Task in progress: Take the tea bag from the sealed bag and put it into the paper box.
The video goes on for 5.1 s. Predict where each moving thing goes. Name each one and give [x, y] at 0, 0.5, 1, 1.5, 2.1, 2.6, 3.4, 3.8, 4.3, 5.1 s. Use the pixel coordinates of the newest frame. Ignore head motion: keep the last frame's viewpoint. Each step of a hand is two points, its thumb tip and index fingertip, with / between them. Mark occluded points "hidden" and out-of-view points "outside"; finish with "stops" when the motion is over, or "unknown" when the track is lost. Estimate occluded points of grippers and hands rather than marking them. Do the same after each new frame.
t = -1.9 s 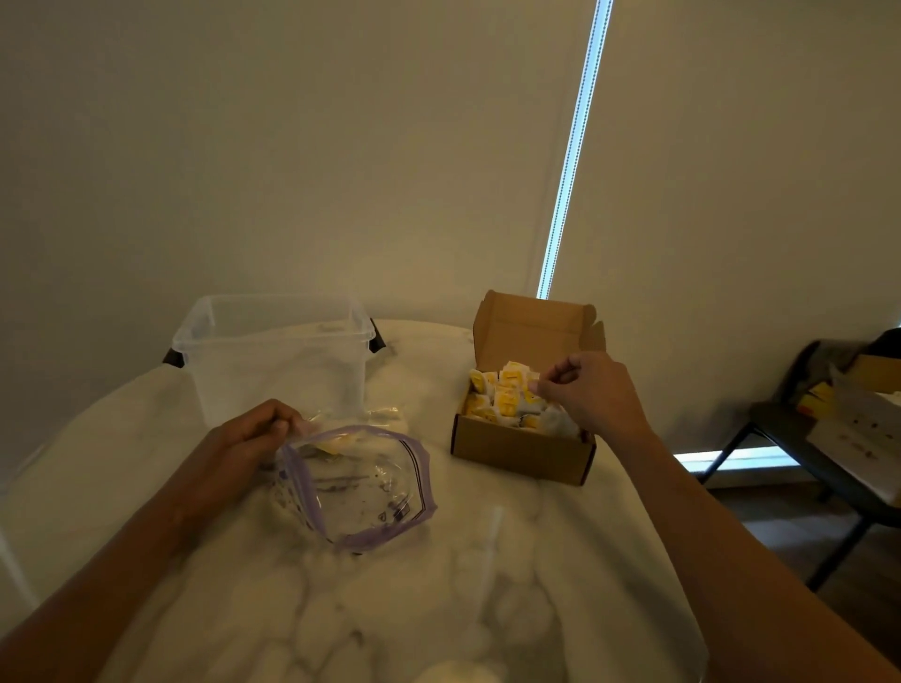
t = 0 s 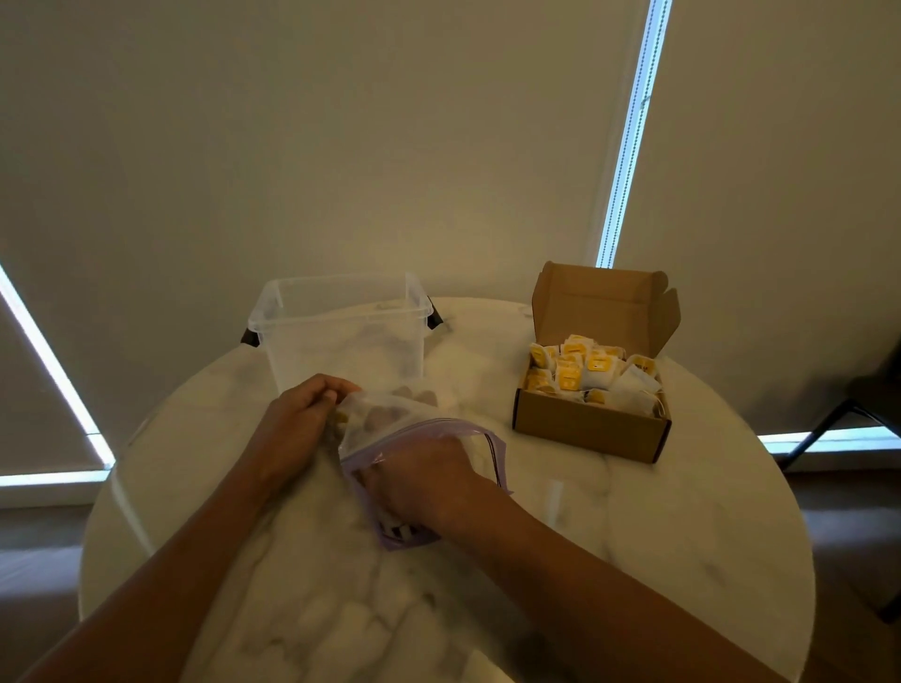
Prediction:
white tea bag with yellow tag: hidden hidden hidden hidden [509, 401] [500, 392] [583, 326] [576, 363] [575, 367] [575, 375]
left hand: [327, 395]/[357, 395] [331, 388]/[355, 385] [335, 386]/[354, 391] [360, 375]/[398, 376] [377, 397]/[380, 404] [376, 400]/[386, 403] [379, 401]/[388, 407] [379, 402]/[387, 410] [371, 390]/[386, 402] [369, 383]/[394, 403]

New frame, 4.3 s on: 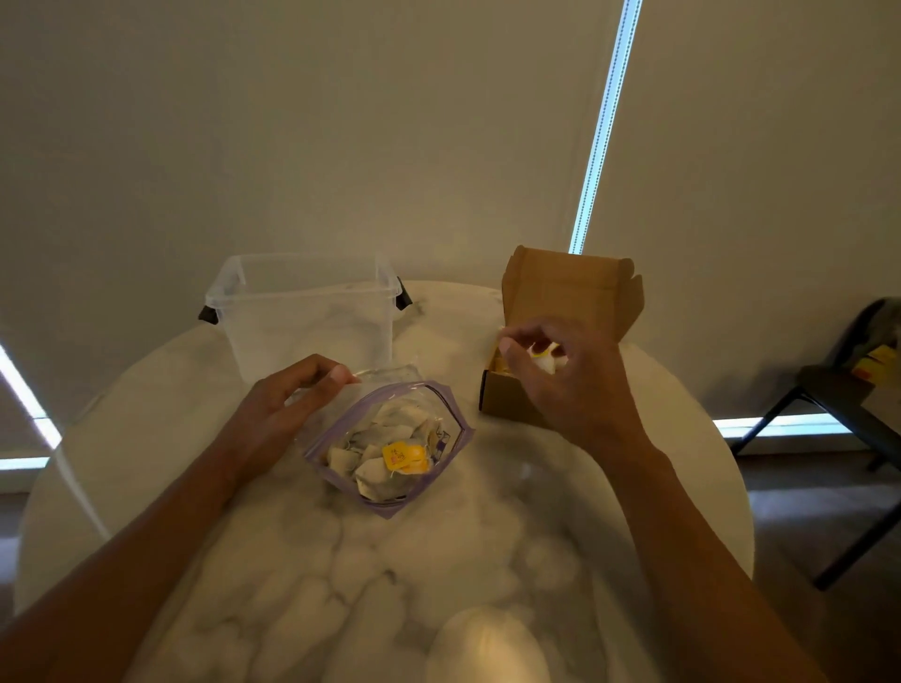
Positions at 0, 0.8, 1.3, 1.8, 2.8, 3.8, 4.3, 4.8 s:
white tea bag with yellow tag: [401, 462] [406, 466] [417, 434] [493, 341] [480, 331] [570, 299] [540, 273] [573, 249]
white tea bag with loose string: hidden hidden hidden hidden hidden [601, 428] [496, 400] [517, 388]
left hand: [335, 369]/[352, 382] [333, 361]/[360, 383] [333, 359]/[360, 384] [333, 360]/[362, 387] [334, 355]/[363, 385] [332, 359]/[363, 381] [429, 328]/[432, 328] [511, 385]/[517, 374]
right hand: [507, 342]/[505, 337] [420, 459]/[370, 436] [436, 418]/[431, 405] [505, 338]/[506, 329] [505, 345]/[493, 321] [583, 302]/[577, 283] [557, 272]/[552, 255] [594, 250]/[590, 231]

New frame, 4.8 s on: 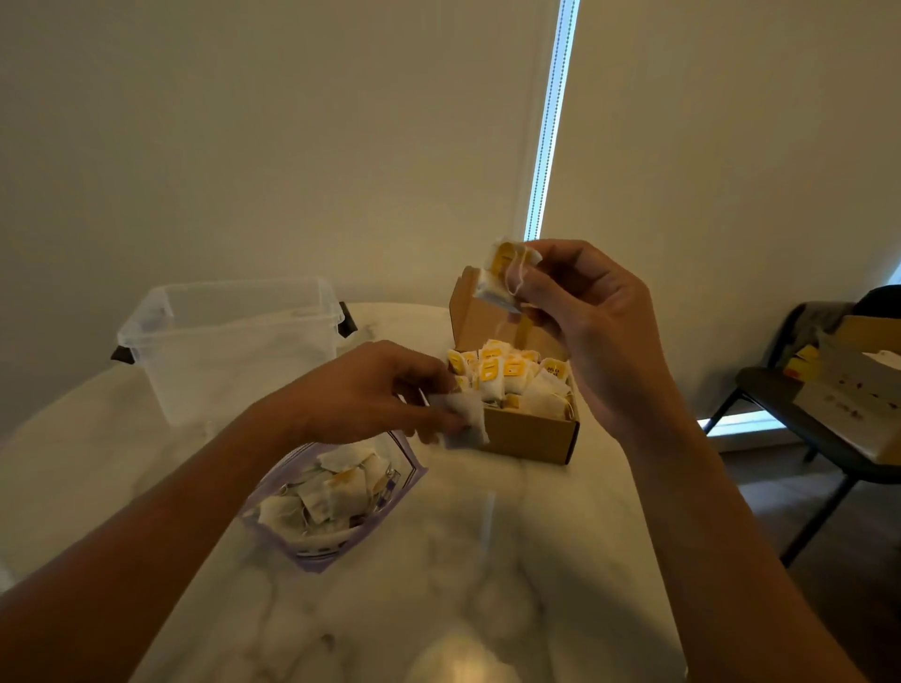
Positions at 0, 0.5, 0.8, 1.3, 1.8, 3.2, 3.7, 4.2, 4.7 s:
clear zip bag with purple seal: [331, 496] [331, 496] [331, 496] [331, 496] [331, 496] [331, 496] [331, 496] [314, 488] [295, 484]
white tea bag with yellow tag: [505, 275] [532, 359] [513, 367] [510, 376] [511, 382] hidden hidden hidden hidden
white tea bag with loose string: [460, 418] [401, 361] [388, 339] [380, 332] [364, 363] [483, 313] [461, 373] [457, 380] [457, 380]
left hand: [454, 416]/[460, 403] [364, 353]/[387, 358] [380, 323]/[382, 343] [399, 351]/[391, 324] [369, 383]/[382, 356] [332, 386]/[331, 393] [311, 387]/[323, 403] [315, 419]/[328, 422] [331, 419]/[329, 431]
right hand: [526, 276]/[522, 256] [545, 359]/[545, 347] [520, 359]/[522, 342] [520, 370]/[522, 352] [518, 378]/[510, 349] [477, 309]/[489, 299] [460, 360]/[471, 344] [380, 447]/[375, 431] [364, 508]/[320, 471]

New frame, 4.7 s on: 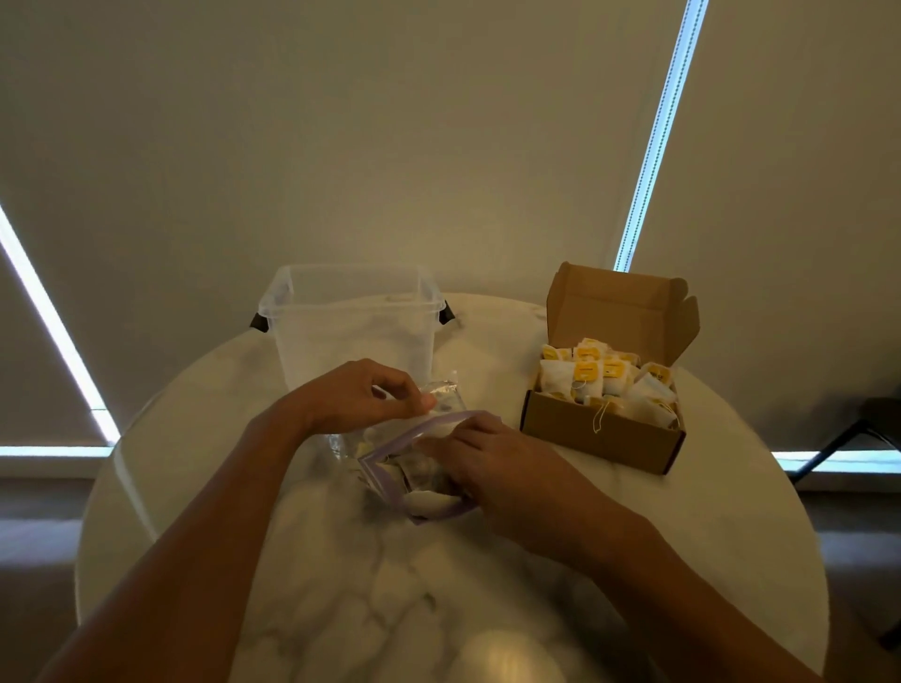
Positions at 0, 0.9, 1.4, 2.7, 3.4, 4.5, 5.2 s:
clear zip bag with purple seal: [408, 453] [429, 457] [428, 457] [426, 456] [410, 450] [427, 452] [425, 453]
white tea bag with yellow tag: hidden [531, 377] [591, 355] [568, 369] stops
white tea bag with yellow tag: hidden hidden hidden hidden hidden [632, 348] [616, 373]
left hand: [433, 399]/[426, 411] [426, 399]/[424, 411] [429, 400]/[423, 413] [425, 391]/[416, 415] [427, 384]/[402, 417] [433, 378]/[424, 414] [422, 381]/[396, 417]
right hand: [460, 487]/[422, 446] [531, 401]/[541, 359] [601, 353]/[609, 344] [566, 355]/[566, 333] [450, 483]/[424, 458] [650, 350]/[650, 316] [498, 407]/[496, 389]

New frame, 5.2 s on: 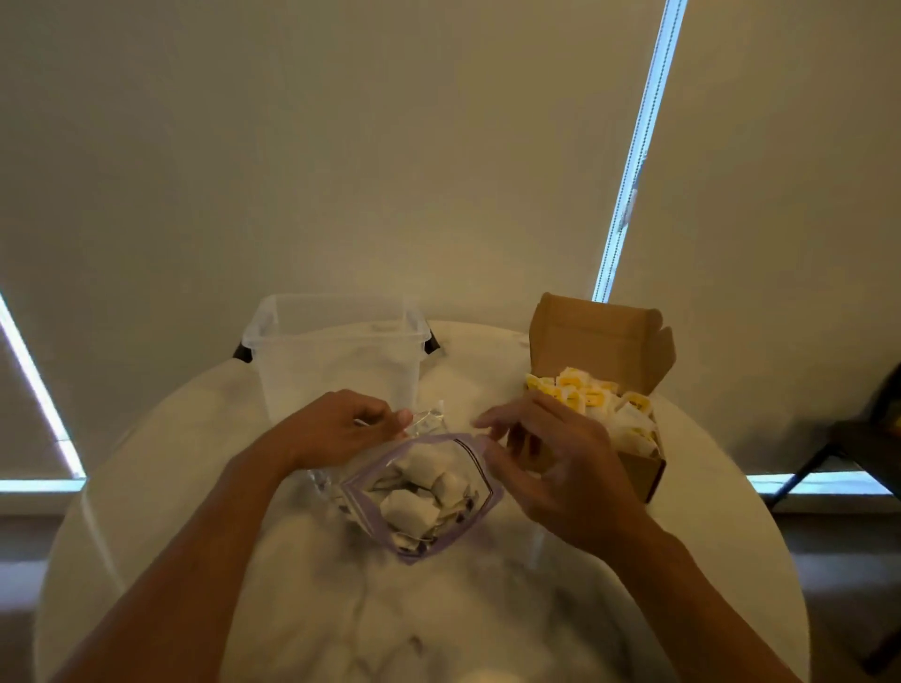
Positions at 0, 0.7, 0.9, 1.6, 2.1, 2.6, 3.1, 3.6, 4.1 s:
white tea bag with yellow tag: [408, 511] [425, 513] [434, 499] [467, 466] [466, 469] [477, 439] [502, 426] [584, 383] [593, 398]
right hand: [484, 439]/[482, 421] [407, 525]/[397, 497] [421, 499]/[410, 483] [483, 427]/[457, 427] [468, 447]/[460, 433] [499, 431]/[482, 406] [527, 408]/[528, 395] [601, 365]/[600, 347] [587, 377]/[581, 364]

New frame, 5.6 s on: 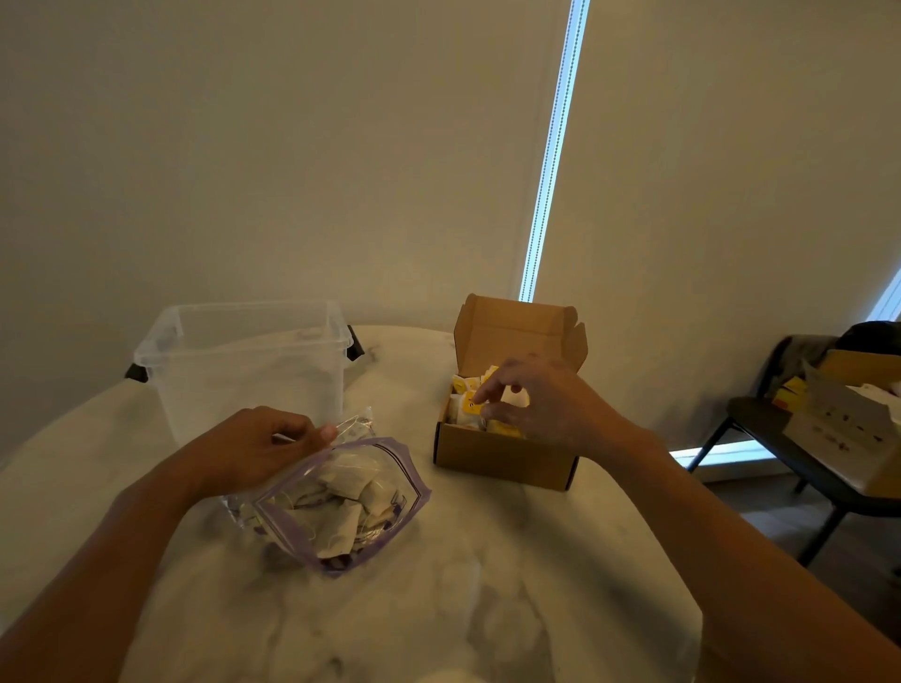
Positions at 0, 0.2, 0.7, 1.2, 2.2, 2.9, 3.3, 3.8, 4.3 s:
clear zip bag with purple seal: [334, 497] [332, 499] [323, 495] [335, 498] [334, 499] [317, 496] [316, 494] [326, 497] [333, 499]
white tea bag with yellow tag: [338, 530] [338, 530] [384, 472] [430, 414] [461, 401] stops
white tea bag with yellow tag: hidden hidden hidden hidden hidden hidden hidden [349, 510] [379, 479]
left hand: [333, 424]/[331, 458] [329, 425]/[307, 466] [331, 425]/[306, 461] [332, 422]/[311, 467] [330, 423]/[317, 461] [332, 421]/[299, 459] [328, 420]/[307, 460] [327, 416]/[314, 458] [331, 416]/[330, 457]
right hand: [482, 409]/[475, 398] [474, 405]/[466, 397] [349, 539]/[321, 528] [449, 417]/[447, 393] [468, 403]/[462, 389] [344, 518]/[322, 485] [330, 541]/[326, 480] [317, 554]/[346, 487] [381, 477]/[388, 463]

